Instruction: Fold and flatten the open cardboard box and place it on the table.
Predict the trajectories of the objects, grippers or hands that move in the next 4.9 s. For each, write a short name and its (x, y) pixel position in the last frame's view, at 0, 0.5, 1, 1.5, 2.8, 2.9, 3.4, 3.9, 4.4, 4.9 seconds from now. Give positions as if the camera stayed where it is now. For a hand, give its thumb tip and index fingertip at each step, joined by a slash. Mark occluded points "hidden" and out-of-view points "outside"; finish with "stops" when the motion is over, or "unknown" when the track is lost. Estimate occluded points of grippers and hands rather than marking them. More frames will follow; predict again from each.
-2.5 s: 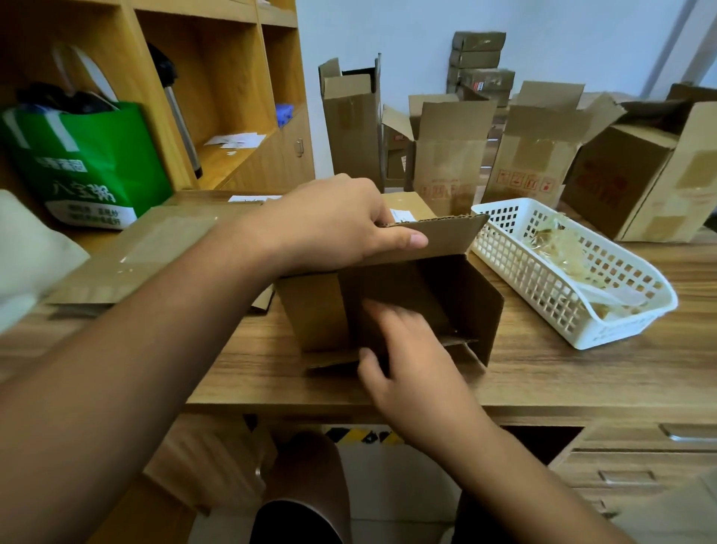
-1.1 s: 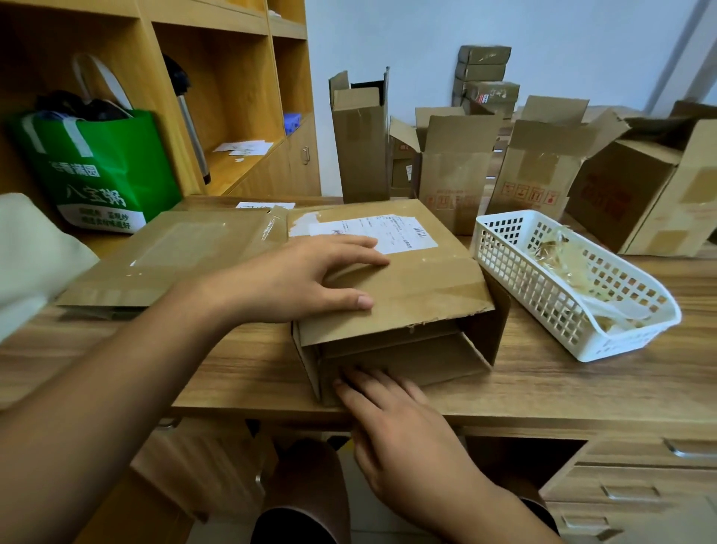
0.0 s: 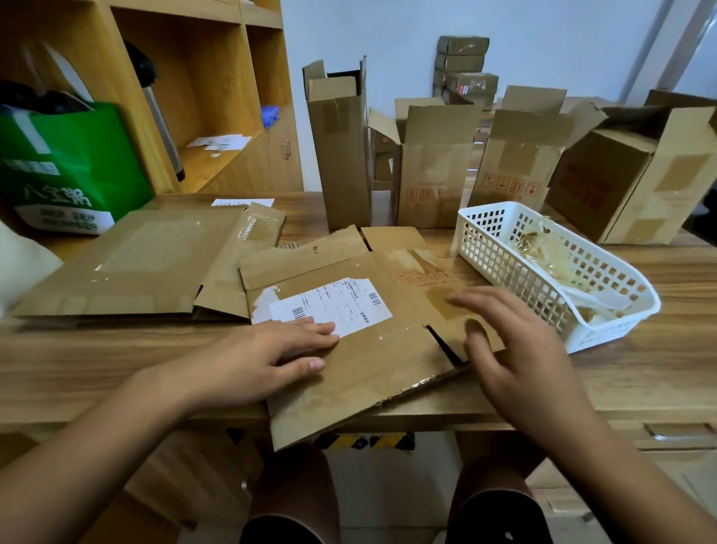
cardboard box with white shipping label: (364, 320) (360, 316) (356, 328) (364, 326) (376, 333) (378, 333) (308, 288) (122, 204) (130, 240) (144, 243)
left hand: (322, 364)/(343, 337) (320, 355)/(342, 337) (332, 342)/(327, 295) (343, 342)/(331, 296) (320, 332)/(298, 300) (318, 333)/(292, 300) (233, 300)/(216, 257) (60, 227)/(52, 195) (93, 267)/(100, 232) (127, 266)/(121, 254)
right hand: (471, 321)/(447, 294) (396, 319)/(391, 286) (387, 304)/(390, 280) (389, 314)/(389, 280) (442, 317)/(463, 291) (446, 319)/(472, 288) (454, 296)/(455, 271) (281, 206)/(286, 174) (248, 231)/(241, 226) (221, 253)/(236, 250)

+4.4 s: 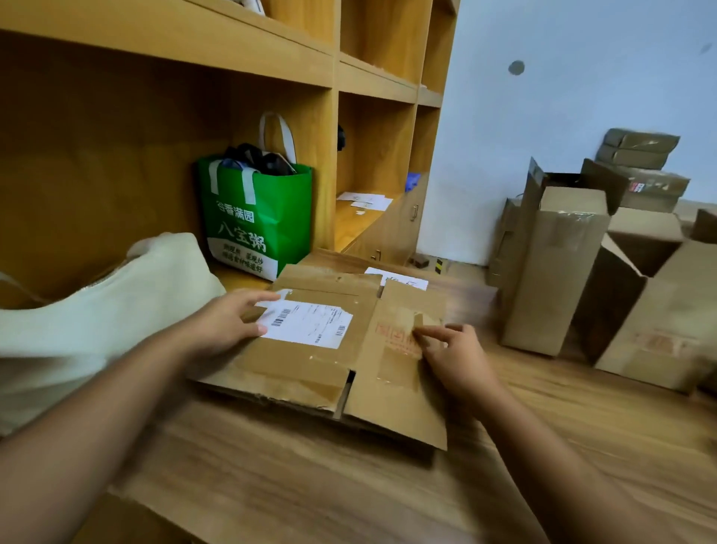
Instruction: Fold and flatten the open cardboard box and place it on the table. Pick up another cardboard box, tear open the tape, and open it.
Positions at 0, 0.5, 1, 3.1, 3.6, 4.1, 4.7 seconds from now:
left hand: (265, 329)/(281, 295) (296, 338)/(287, 316) (295, 338)/(289, 316) unknown
right hand: (425, 335)/(415, 323) (389, 351)/(398, 346) (389, 349)/(403, 341) outside outside outside unknown

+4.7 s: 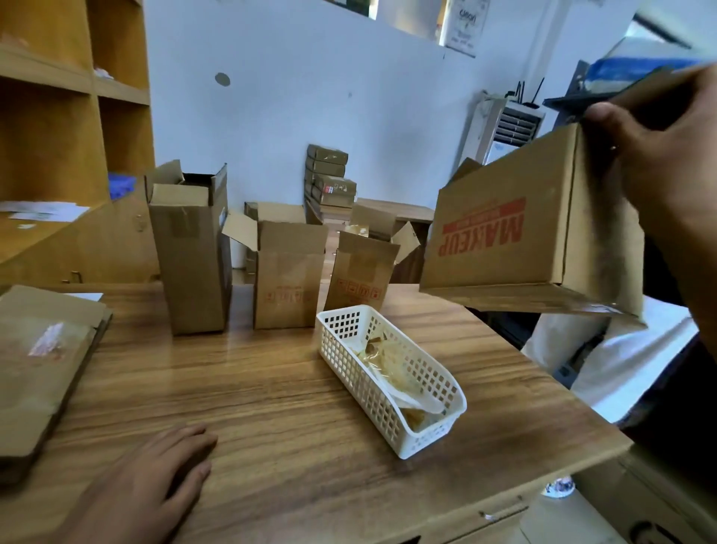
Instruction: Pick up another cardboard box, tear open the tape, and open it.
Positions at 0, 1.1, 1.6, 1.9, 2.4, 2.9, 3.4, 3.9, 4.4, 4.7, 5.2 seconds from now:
cardboard box with red MAKEUP print: (538, 219) hidden hidden hidden (211, 408) (223, 432) (260, 424) (231, 408) (231, 412) (231, 412) (239, 414)
strip of clear packing tape: hidden hidden hidden hidden (216, 296) (242, 304) (288, 310) (221, 353) (221, 362) (217, 365) (236, 370)

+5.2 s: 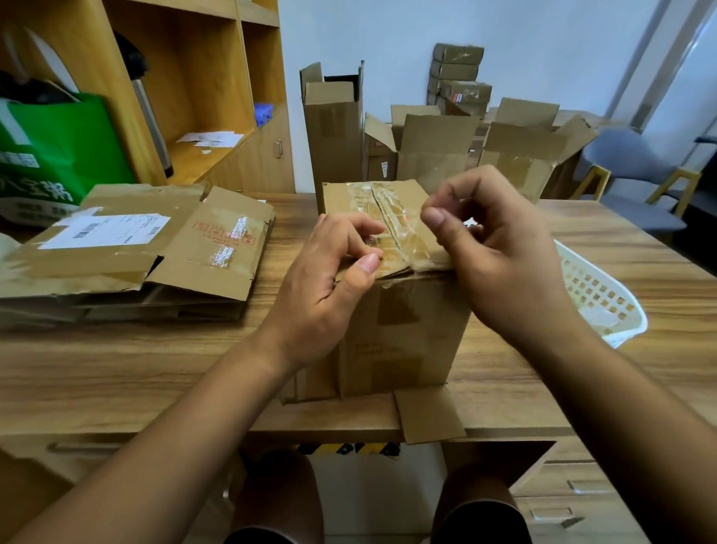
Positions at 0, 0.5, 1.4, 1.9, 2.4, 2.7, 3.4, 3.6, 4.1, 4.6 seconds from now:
strip of clear packing tape: (409, 236) (400, 241) (391, 237) (397, 233) (401, 233) (399, 233) (400, 234) (399, 233) stops
left hand: (367, 255)/(368, 261) (372, 252)/(368, 266) (367, 256)/(364, 275) (374, 262)/(379, 270) (389, 284)/(386, 257) (391, 280)/(397, 244) (393, 278)/(396, 247) (392, 277)/(398, 248) (394, 281)/(402, 264) (382, 272)/(371, 263)
right hand: (424, 212)/(424, 212) (444, 253)/(411, 243) (392, 228)/(399, 236) (397, 222)/(404, 228) (407, 227)/(409, 242) (398, 227)/(400, 240) (401, 228)/(399, 238) (399, 227)/(398, 237) (393, 216)/(400, 228) (404, 218)/(403, 228)

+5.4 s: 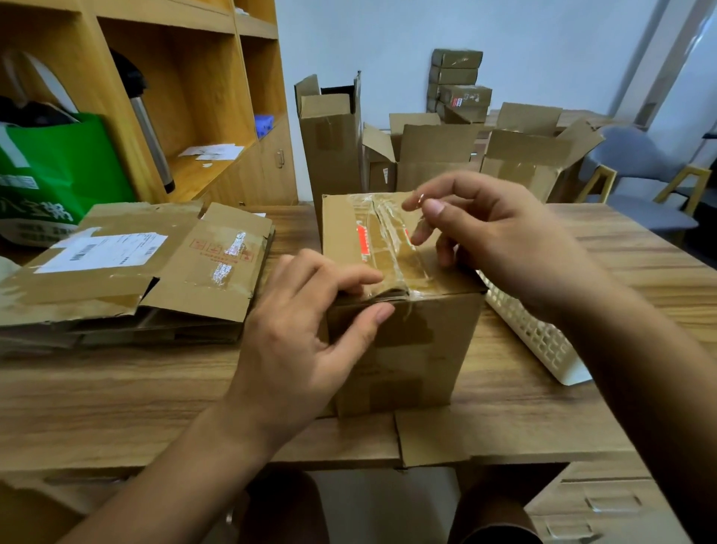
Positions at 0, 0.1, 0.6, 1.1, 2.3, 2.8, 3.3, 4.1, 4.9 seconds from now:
strip of clear packing tape: (392, 245) (392, 245) (397, 257) (394, 256) (394, 254) (392, 250) (394, 251) (384, 205) (381, 197)
left hand: (381, 305)/(374, 277) (384, 306)/(383, 273) (382, 307)/(386, 281) (382, 308)/(389, 287) (385, 305)/(390, 284) (383, 305)/(390, 283) (381, 306)/(389, 284) (381, 307)/(391, 284) (409, 295)/(419, 263)
right hand: (429, 207)/(408, 211) (426, 223)/(397, 221) (432, 274)/(415, 278) (411, 278)/(407, 283) (393, 253)/(392, 258) (401, 230)/(398, 235) (432, 277)/(388, 250) (397, 188)/(393, 199) (395, 178)/(383, 208)

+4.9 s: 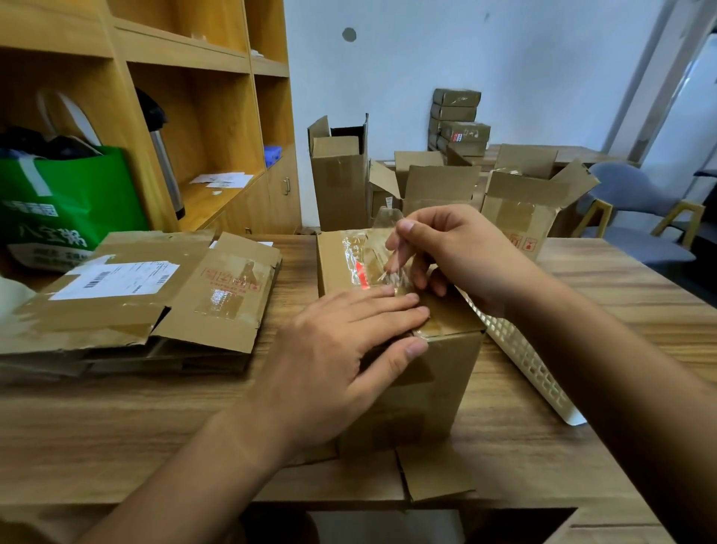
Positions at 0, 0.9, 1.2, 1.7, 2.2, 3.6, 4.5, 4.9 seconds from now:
cardboard box with red MAKEUP print: (398, 342) (386, 347) (394, 347) (393, 350) (393, 356) (383, 355) (394, 363) (409, 364)
strip of clear packing tape: (390, 238) (396, 211) (398, 243) (391, 257) (381, 255) (496, 257) (508, 304) (494, 298)
left hand: (418, 335)/(426, 303) (421, 302)/(423, 295) (427, 305)/(430, 271) (424, 309)/(430, 277) (429, 317)/(439, 283) (424, 335)/(423, 278) (453, 311)/(449, 280) (478, 344)/(465, 280)
right hand: (403, 220)/(392, 248) (423, 185)/(384, 192) (424, 243)/(387, 227) (402, 256)/(376, 255) (384, 250)/(375, 247) (546, 239)/(519, 247) (517, 297)/(504, 302) (498, 306)/(493, 286)

